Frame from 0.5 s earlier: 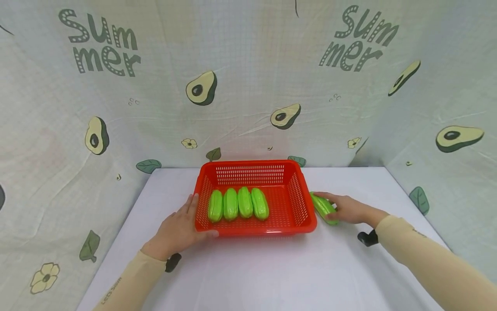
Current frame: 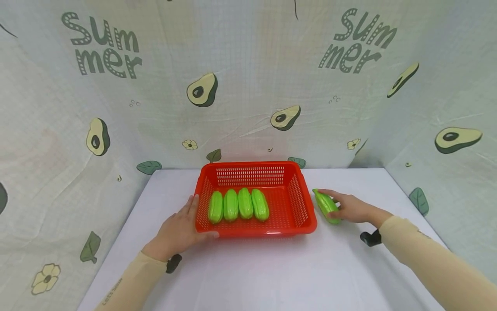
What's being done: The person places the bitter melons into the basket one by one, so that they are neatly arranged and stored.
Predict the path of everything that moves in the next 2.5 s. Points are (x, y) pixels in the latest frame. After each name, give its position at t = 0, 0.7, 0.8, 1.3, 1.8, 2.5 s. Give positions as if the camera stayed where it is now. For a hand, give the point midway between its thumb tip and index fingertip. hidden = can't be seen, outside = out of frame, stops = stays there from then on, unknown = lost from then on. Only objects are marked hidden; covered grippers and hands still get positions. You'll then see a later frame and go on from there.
green bitter melon: (327, 207) (304, 163) (294, 167) (277, 190) (275, 197) (274, 202)
right hand: (325, 205) (303, 163) (292, 166) (272, 190) (271, 198) (269, 203)

